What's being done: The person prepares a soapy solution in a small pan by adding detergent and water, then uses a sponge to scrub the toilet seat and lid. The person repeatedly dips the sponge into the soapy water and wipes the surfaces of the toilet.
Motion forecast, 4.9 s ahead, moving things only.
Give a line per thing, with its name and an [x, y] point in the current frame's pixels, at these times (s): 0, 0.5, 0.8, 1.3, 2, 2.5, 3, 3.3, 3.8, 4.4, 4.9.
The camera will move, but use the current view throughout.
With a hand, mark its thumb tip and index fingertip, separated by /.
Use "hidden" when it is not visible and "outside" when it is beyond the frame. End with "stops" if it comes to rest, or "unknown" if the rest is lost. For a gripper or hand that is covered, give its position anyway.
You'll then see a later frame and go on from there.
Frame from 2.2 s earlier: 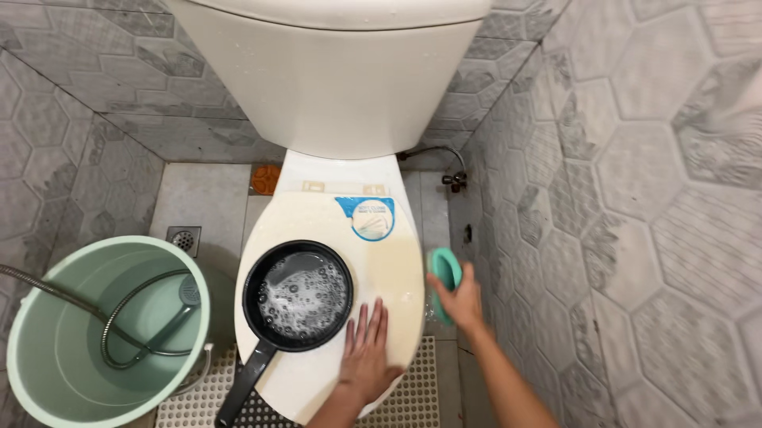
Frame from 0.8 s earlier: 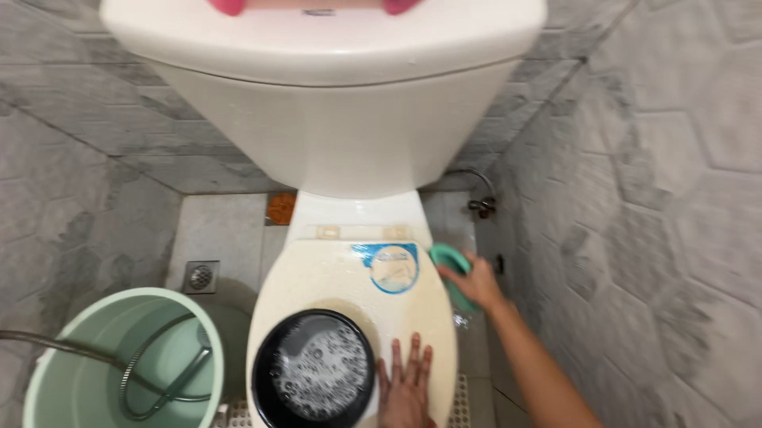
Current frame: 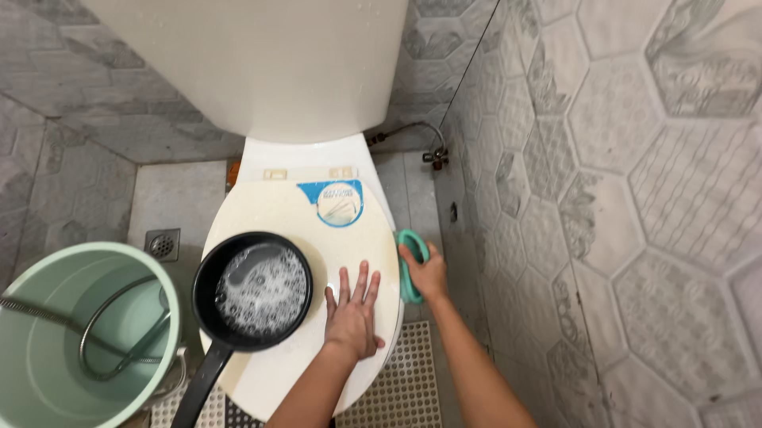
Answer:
small black pan: [252, 292] [252, 292] [252, 292] [252, 292] [252, 292] [252, 292] [263, 300] [168, 380] outside [161, 424] [122, 408]
teal scrub brush: [411, 265] [415, 300] [401, 359] [409, 364] outside [370, 354] [380, 350] [274, 398] [282, 298] [229, 242] [258, 182]
left hand: [382, 345]/[375, 269] [380, 348]/[374, 272] [379, 344]/[371, 283] outside/[304, 377] [275, 372]/[261, 350] [256, 389]/[266, 372] [285, 346]/[287, 357] [208, 426]/[215, 423] outside outside outside
right hand: [401, 249]/[415, 253] [409, 287]/[423, 292] [403, 338]/[412, 335] [416, 351]/[423, 349] [332, 425]/[367, 403] [352, 356]/[368, 353] [360, 342]/[386, 329] [266, 409]/[269, 381] [254, 334]/[256, 313] [237, 263]/[234, 229] [246, 205]/[259, 167]

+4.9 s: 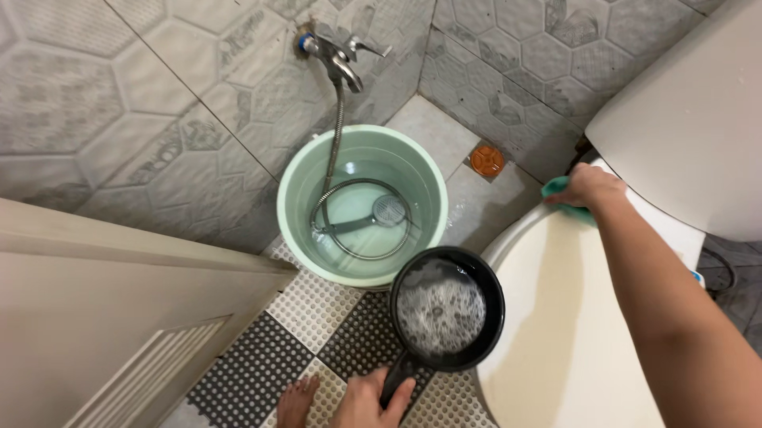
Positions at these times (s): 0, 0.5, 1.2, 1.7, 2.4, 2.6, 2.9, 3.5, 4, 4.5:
small black pan: [446, 310] [477, 256] [502, 265] [544, 323] [527, 333] [535, 318] [534, 296] [532, 309] [588, 351] [593, 391]
teal scrub brush: [567, 199] [589, 182] [481, 346] outside [659, 350] [530, 374] [650, 285] [572, 274] [611, 403] outside
left hand: [406, 380]/[385, 398] [436, 321]/[418, 340] [440, 322]/[419, 334] [454, 362]/[432, 373] [437, 372]/[417, 380] [447, 364]/[432, 371] [448, 349]/[433, 357] [440, 354]/[423, 359] [490, 392]/[472, 399] [487, 421]/outside
right hand: [542, 208]/[574, 187] [567, 189]/[597, 175] [478, 364]/[483, 330] outside/[524, 412] [633, 337]/[647, 341] [512, 377]/[532, 356] [635, 269]/[676, 268] [564, 286]/[577, 265] [594, 406]/[609, 401] outside

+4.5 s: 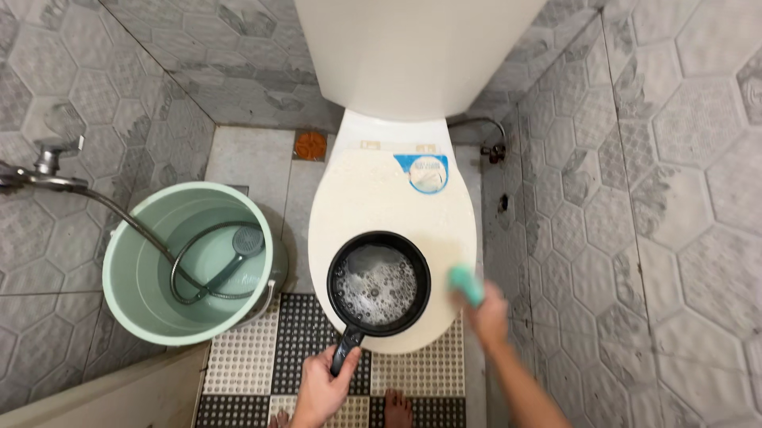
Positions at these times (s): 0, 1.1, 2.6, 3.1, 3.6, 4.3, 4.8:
small black pan: [379, 285] [300, 305] [335, 236] [324, 235] [306, 245] [269, 254] [313, 303]
teal scrub brush: [467, 287] [390, 344] outside outside [434, 87] [407, 346] [388, 412]
white toilet lid with blue sticker: [394, 246] [394, 246] [397, 64] [400, 55] [403, 66] stops
white toilet seat ring: hidden hidden [399, 95] [403, 92] [405, 98] [403, 212] [393, 254]
left hand: [355, 352]/[346, 371] [274, 387]/[271, 394] [301, 308]/[295, 305] [293, 312]/[290, 318] [275, 325]/[268, 324] [223, 347]/[221, 363] [271, 379]/[265, 386]
right hand: [458, 295]/[462, 285] [407, 321]/[379, 324] outside outside [404, 100]/outside [388, 365]/[432, 232] [374, 422]/[407, 331]

